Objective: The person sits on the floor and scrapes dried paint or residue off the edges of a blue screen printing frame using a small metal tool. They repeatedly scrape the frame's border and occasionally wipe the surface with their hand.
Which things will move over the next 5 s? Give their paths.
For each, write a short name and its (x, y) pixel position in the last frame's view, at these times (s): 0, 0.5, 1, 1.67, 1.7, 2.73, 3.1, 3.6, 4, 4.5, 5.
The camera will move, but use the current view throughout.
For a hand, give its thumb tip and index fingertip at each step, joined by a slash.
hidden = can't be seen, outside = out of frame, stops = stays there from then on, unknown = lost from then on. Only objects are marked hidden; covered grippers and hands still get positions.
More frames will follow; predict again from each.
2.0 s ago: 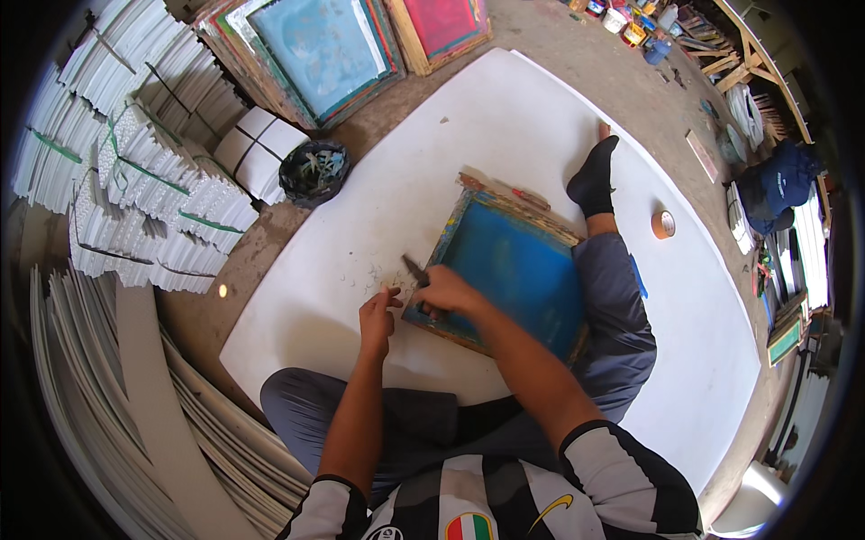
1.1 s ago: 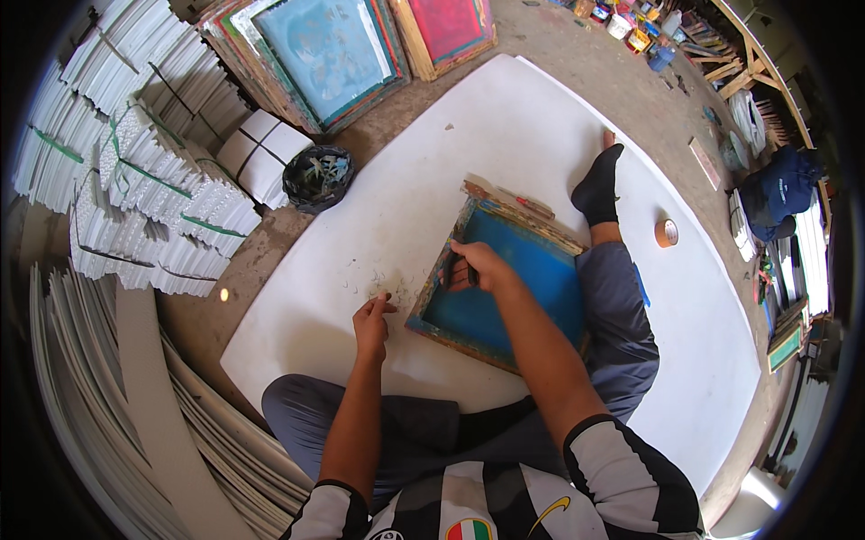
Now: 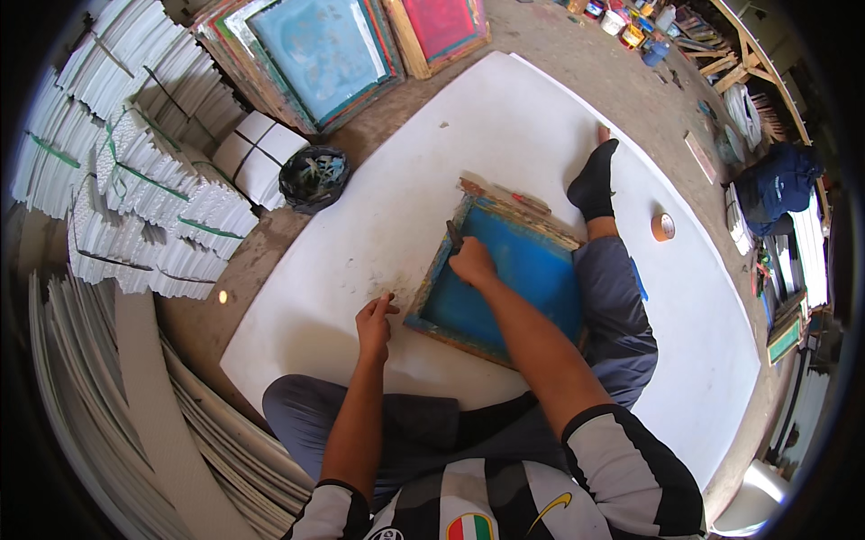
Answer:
black metal pliers: (456, 240) (401, 322) (456, 265) (457, 267) (458, 264) (387, 321) (408, 302) (456, 259) (458, 259) (461, 247) (459, 237)
left hand: (385, 294)/(392, 297) (372, 293)/(384, 294) (380, 295)/(372, 292) (416, 311)/(405, 303) (416, 312)/(405, 303) (368, 293)/(384, 306) (355, 292)/(368, 303) (370, 294)/(381, 305) (379, 297)/(388, 308) (406, 306)/(407, 306) (407, 307)/(406, 307)
right hand: (458, 259)/(458, 256) (396, 327)/(408, 335) (455, 237)/(441, 251) (446, 250)/(448, 251) (447, 251)/(449, 252) (379, 323)/(387, 336) (405, 291)/(402, 310) (456, 231)/(441, 246) (449, 237)/(444, 247) (448, 256)/(452, 252) (454, 250)/(458, 245)

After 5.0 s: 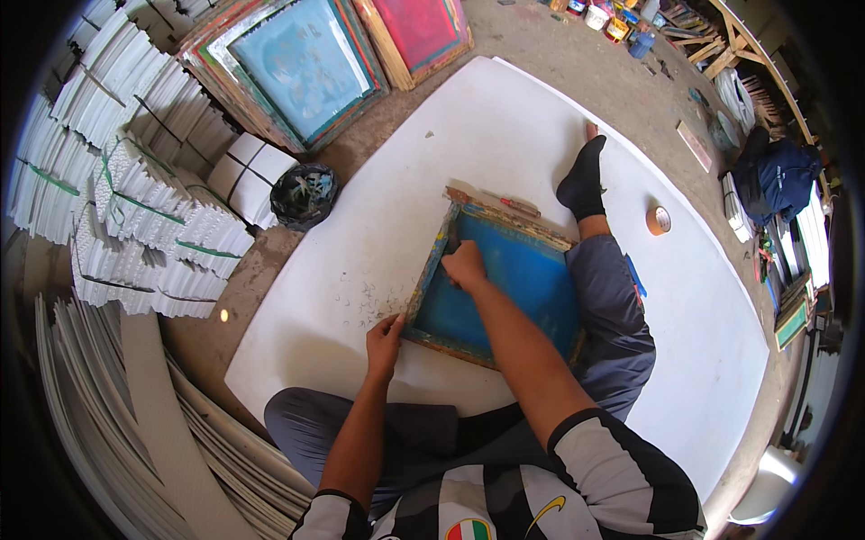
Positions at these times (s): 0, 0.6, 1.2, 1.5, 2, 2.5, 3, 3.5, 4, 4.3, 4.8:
black metal pliers: (453, 244) (398, 337) (448, 264) (450, 266) (451, 254) (427, 270) (420, 289) (451, 261) (453, 255) (453, 243) (396, 321)
left hand: (403, 317)/(404, 317) (371, 307)/(382, 307) (372, 310)/(360, 303) (376, 312)/(365, 304) (387, 314)/(376, 304) (382, 309)/(382, 307) (369, 307)/(367, 307) (378, 310)/(369, 303) (378, 311)/(366, 303) (381, 309)/(369, 301) (370, 302)/(384, 303)
right hand: (448, 258)/(453, 253) (393, 341)/(406, 346) (442, 242)/(437, 261) (441, 242)/(437, 259) (441, 260)/(445, 257) (427, 288)/(431, 284) (415, 288)/(417, 303) (447, 236)/(440, 252) (442, 258)/(447, 256) (449, 259)/(453, 256) (390, 327)/(401, 333)

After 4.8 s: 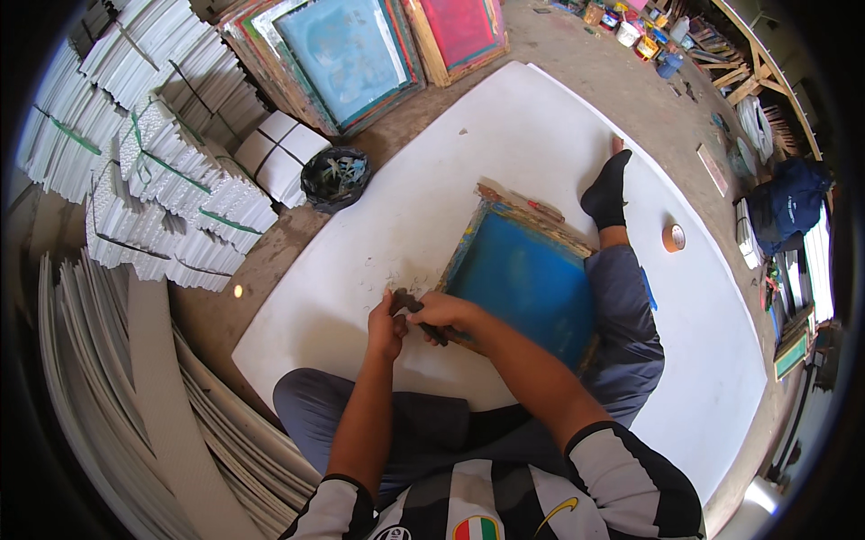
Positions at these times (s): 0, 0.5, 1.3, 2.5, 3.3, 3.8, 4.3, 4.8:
black metal pliers: (415, 310) (470, 262) (477, 254) (415, 305) (470, 250) (477, 255) (472, 240) (418, 305)
right hand: (409, 316)/(419, 323) (469, 237)/(459, 251) (476, 229)/(464, 240) (423, 320)/(431, 323) (469, 223)/(459, 239) (467, 238)/(467, 242) (469, 257)/(475, 255) (416, 315)/(435, 316)

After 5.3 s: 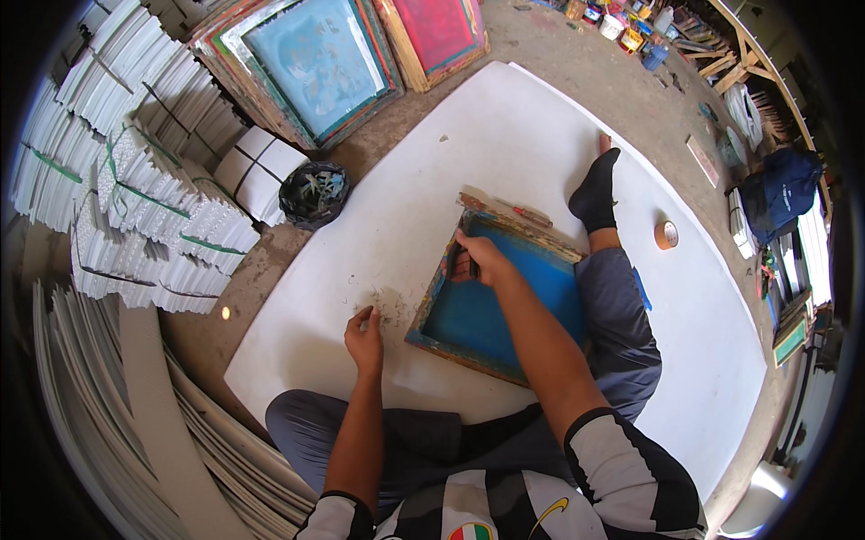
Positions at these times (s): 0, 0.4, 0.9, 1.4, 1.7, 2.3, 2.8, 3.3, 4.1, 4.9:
black metal pliers: (459, 258) (461, 257) (468, 257) (440, 267) (406, 332) (462, 261) (463, 264) (467, 243) (425, 296) (470, 258)
left hand: (376, 309)/(370, 309) (414, 322)/(409, 319) (414, 322)/(409, 320) (395, 312)/(400, 314) (374, 307)/(387, 308) (378, 313)/(372, 313) (379, 313)/(373, 314) (383, 312)/(378, 313) (365, 306)/(372, 313) (369, 308)/(374, 313)
right hand: (456, 229)/(448, 250) (454, 234)/(450, 247) (457, 255)/(461, 258) (446, 286)/(449, 286) (403, 345)/(416, 341) (462, 235)/(449, 252) (453, 243)/(451, 251) (461, 257)/(466, 254) (419, 294)/(421, 306) (459, 237)/(457, 247)

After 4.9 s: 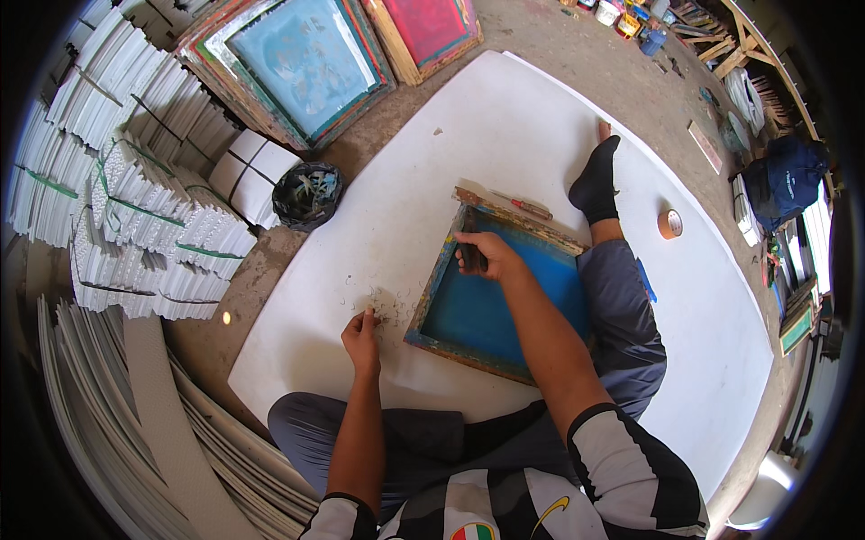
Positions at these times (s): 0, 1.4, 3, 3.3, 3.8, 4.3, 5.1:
black metal pliers: (469, 254) (408, 319) (437, 255) (398, 320) (462, 254) (464, 248) (467, 242)
left hand: (369, 308)/(374, 313) (369, 308)/(371, 308) (380, 308)/(384, 315) (369, 300)/(385, 301) (374, 305)/(373, 308) (376, 308)/(375, 309) (409, 316)/(403, 314)
right hand: (457, 233)/(456, 243) (400, 314)/(409, 327) (440, 275)/(447, 274) (402, 335)/(417, 331) (457, 226)/(448, 243) (457, 225)/(452, 235) (456, 240)/(461, 237)

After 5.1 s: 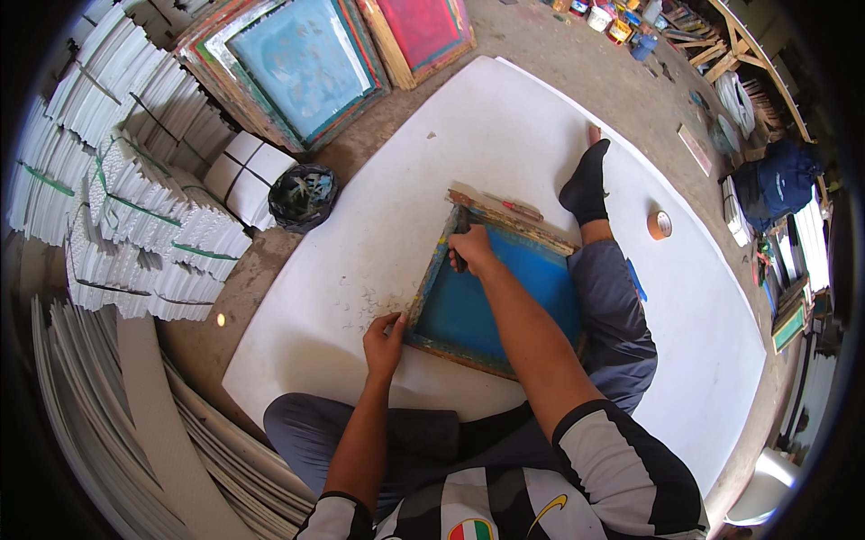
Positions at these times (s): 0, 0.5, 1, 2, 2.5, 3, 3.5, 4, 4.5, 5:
black metal pliers: (459, 243) (459, 239) (456, 233) (407, 360) (413, 366) (424, 375) stops
left hand: (403, 316)/(397, 315) (400, 316)/(395, 315) (399, 318)/(393, 315) (364, 314)/(371, 324) (390, 321)/(384, 316) (405, 316)/(399, 314) (399, 312)/(386, 317) (408, 304)/(394, 318) (415, 304)/(406, 313) (406, 295)/(412, 309)
right hand: (449, 242)/(454, 238) (450, 240)/(455, 240) (451, 249)/(459, 239) (401, 366)/(412, 363) (411, 378)/(421, 372) (421, 362)/(425, 354) (437, 340)/(444, 339) stops

